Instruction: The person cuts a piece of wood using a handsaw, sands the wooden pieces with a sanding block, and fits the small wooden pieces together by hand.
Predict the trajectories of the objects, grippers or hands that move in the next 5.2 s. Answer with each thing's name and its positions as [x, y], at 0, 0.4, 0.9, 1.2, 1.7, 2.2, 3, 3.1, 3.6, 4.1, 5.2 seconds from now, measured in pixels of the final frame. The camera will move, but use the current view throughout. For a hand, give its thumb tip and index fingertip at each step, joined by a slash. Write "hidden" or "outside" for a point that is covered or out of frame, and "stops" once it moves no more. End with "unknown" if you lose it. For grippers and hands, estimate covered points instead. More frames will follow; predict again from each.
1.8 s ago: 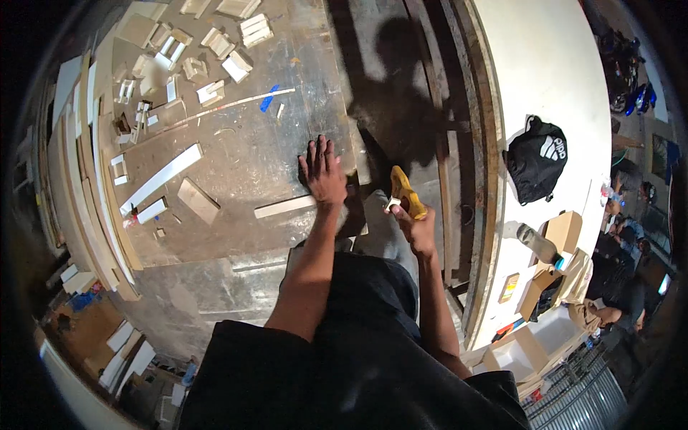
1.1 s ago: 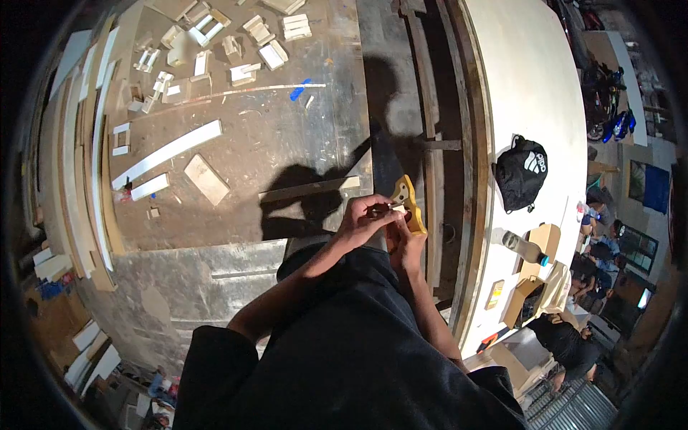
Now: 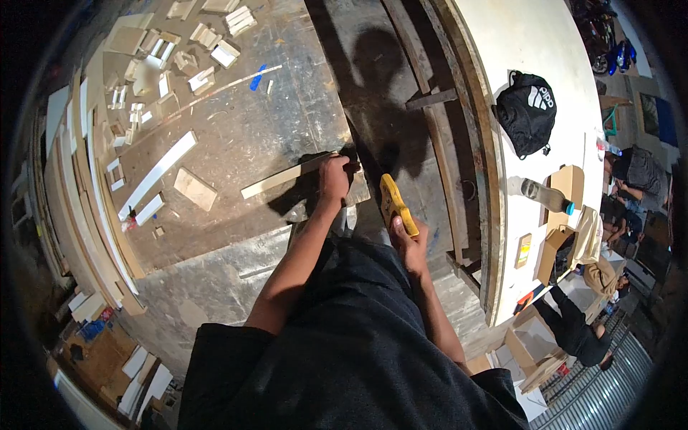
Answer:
handsaw with yellow handle: [382, 183] [373, 170] [377, 163] [376, 162] [366, 155] [392, 152] [410, 167] [414, 171] [402, 177] [371, 181] [388, 187]
small square wood piece: [354, 164] [353, 164] [352, 163] [352, 163] [351, 162] [354, 166] [350, 167] [353, 167] [345, 173] [354, 159] [351, 180]
left hand: [345, 166]/[350, 160] [349, 163]/[349, 159] [342, 160]/[344, 156] [341, 157]/[343, 157] [355, 160]/[354, 164] [347, 162]/[348, 164] [350, 167]/[346, 161] [353, 170]/[352, 159] [349, 176]/[346, 169] [345, 157]/[351, 151] [347, 185]/[345, 175]
right hand: [395, 216]/[393, 228] [393, 201]/[392, 217] [391, 207]/[391, 222] [388, 208]/[389, 223] [383, 195]/[385, 211] [404, 183]/[402, 198] [406, 180]/[406, 193] [410, 183]/[409, 195] [404, 192]/[406, 207] [385, 207]/[383, 217] [388, 204]/[393, 218]

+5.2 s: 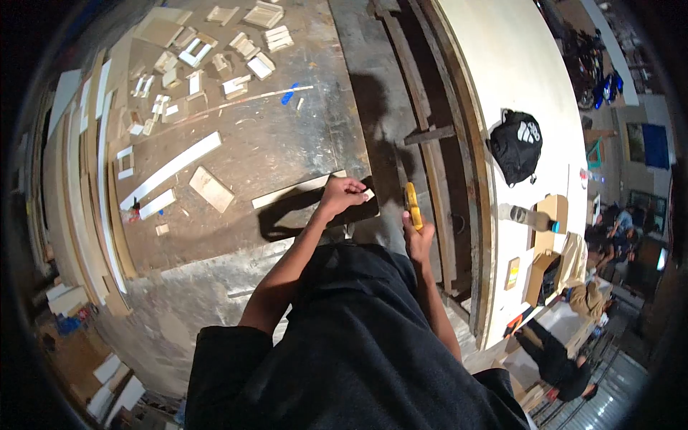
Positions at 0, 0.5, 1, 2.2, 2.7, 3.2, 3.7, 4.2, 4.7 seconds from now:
handsaw with yellow handle: [410, 193] [364, 186] [321, 160] [287, 149] stops
small square wood piece: [369, 193] [321, 221] [245, 266] [152, 254] [149, 246] [147, 249] [134, 249] [136, 244] [140, 237]
left hand: [365, 197]/[363, 189] [315, 227]/[315, 219] [242, 270]/[240, 260] [155, 258]/[146, 235] [153, 255]/[139, 240] [162, 241]/[147, 220] [160, 237]/[148, 218] [158, 238]/[149, 220] [148, 238]/[141, 231]
right hand: [404, 213]/[406, 227] [389, 243]/[397, 240] [357, 218]/[359, 205] [149, 259]/[149, 248] [151, 254]/[147, 241] [150, 257]/[147, 245] [133, 248]/[132, 240] [134, 243]/[133, 235] [140, 240]/[138, 229]

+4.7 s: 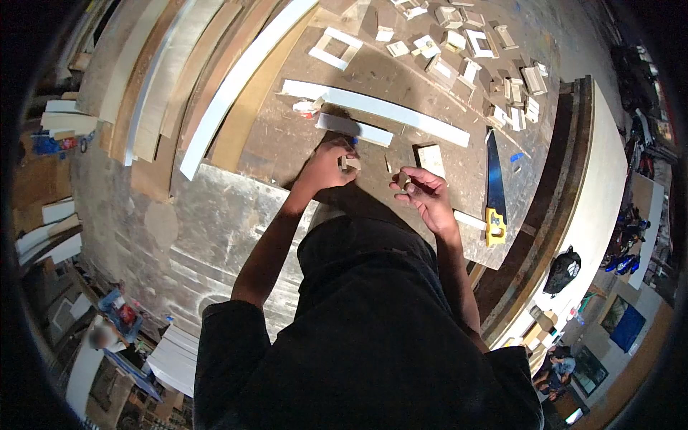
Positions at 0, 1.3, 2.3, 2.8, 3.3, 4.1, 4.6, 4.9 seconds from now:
small square wood piece: [404, 182] [430, 188] [436, 192] [438, 197] [445, 195] [415, 210] stops
small joined plywood piece: [350, 163] [424, 208] [440, 218] [444, 220] [442, 221] [448, 241] [455, 235] [465, 233]
left hand: [355, 167]/[354, 153] [433, 224]/[445, 170] [449, 237]/[465, 175] [454, 238]/[468, 178] [453, 243]/[467, 177] [460, 265]/[482, 199] [466, 247]/[481, 199] [475, 244]/[488, 199]
right hand: [407, 187]/[403, 169] [443, 215]/[448, 187] [462, 230]/[464, 203] [464, 229]/[463, 202] [472, 226]/[473, 201] [437, 212]/[439, 202] [465, 250]/[475, 240] [475, 242]/[480, 237]

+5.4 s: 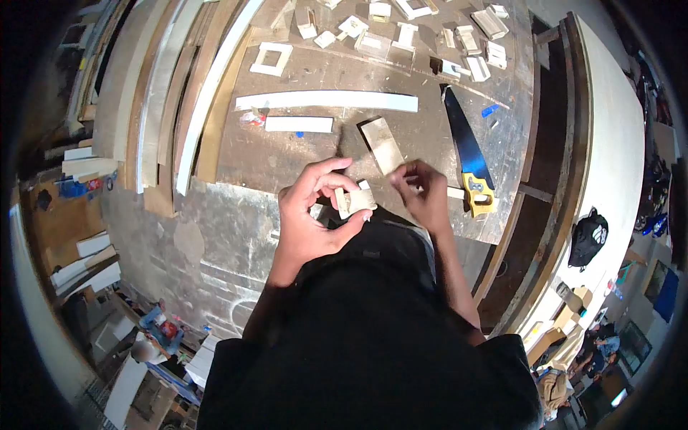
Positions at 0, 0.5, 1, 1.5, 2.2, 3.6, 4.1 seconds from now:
wooden sanding block: [384, 147] [389, 161] [444, 193] [454, 191] [443, 166] [468, 181] [457, 202]
small joined plywood piece: [356, 201] [352, 201] [406, 192] [436, 193] [369, 144] [445, 173] [428, 145]
left hand: [367, 211]/[349, 161] [366, 208]/[358, 183] [417, 201]/[423, 177] [451, 200]/[454, 182] [387, 145]/[380, 127] [437, 168]/[452, 157] [418, 144]/[432, 128]
right hand: [390, 177]/[398, 176] [394, 162]/[385, 144] [450, 241]/[424, 176] [457, 237]/[447, 166] [444, 184]/[449, 151] [462, 219]/[464, 157] [451, 245]/[459, 171]

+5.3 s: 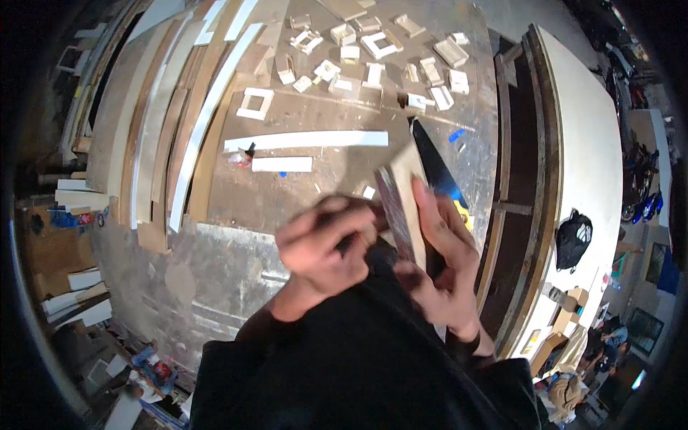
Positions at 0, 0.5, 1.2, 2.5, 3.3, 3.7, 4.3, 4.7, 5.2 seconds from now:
wooden sanding block: [402, 210] [428, 187] [406, 215] [388, 233] [393, 179] [397, 183] stops
small square wood piece: [369, 192] [369, 192] [369, 192] [369, 192] [369, 192] [363, 199] [263, 238] [262, 236] [268, 250]
small joined plywood piece: [371, 220] [354, 244] [331, 241] [350, 229] [266, 228] [224, 233] [214, 240] [219, 248] [237, 268]
left hand: [357, 221]/[365, 209] [352, 246]/[339, 231] [301, 238]/[330, 225] [343, 223]/[354, 208] [275, 230]/[268, 219] [221, 237]/[214, 225] [212, 244]/[208, 230] [218, 253]/[211, 235] [240, 273]/[230, 255]
right hand: [397, 265]/[412, 182] [424, 232]/[437, 154] [409, 285]/[414, 193] [388, 271]/[379, 202] [384, 195]/[399, 169] [358, 200]/[358, 184] [260, 237]/[243, 221] [247, 255]/[253, 222] [254, 273]/[257, 241]

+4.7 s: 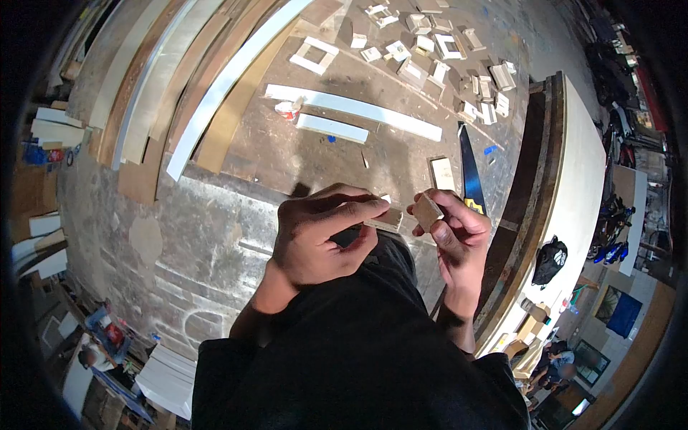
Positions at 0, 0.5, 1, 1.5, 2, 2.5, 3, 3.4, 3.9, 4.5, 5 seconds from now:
small square wood piece: [426, 212] [441, 229] [451, 235] [458, 229] [459, 224] [462, 223] [475, 233] [485, 244] [490, 238] [491, 232] [488, 218]
small joined plywood piece: [385, 219] [422, 248] [436, 252] [444, 243] [448, 239] [451, 241] [472, 254] [480, 263] [483, 255] [483, 247] [490, 238]
left hand: [367, 224]/[386, 200] [408, 254]/[432, 233] [421, 251]/[448, 239] [425, 242]/[451, 230] [430, 236]/[457, 224] [426, 238]/[459, 227] [475, 270]/[482, 234] [481, 275]/[488, 250] [483, 263]/[488, 239] [484, 258]/[487, 235] [478, 251]/[507, 218]
right hand: [435, 234]/[429, 194] [435, 255]/[451, 219] [453, 258]/[462, 229] [461, 249]/[470, 220] [468, 242]/[469, 212] [470, 246]/[473, 224] [482, 257]/[481, 233] [483, 267]/[489, 244] [497, 266]/[499, 242] [497, 260]/[497, 235] [472, 256]/[490, 213]

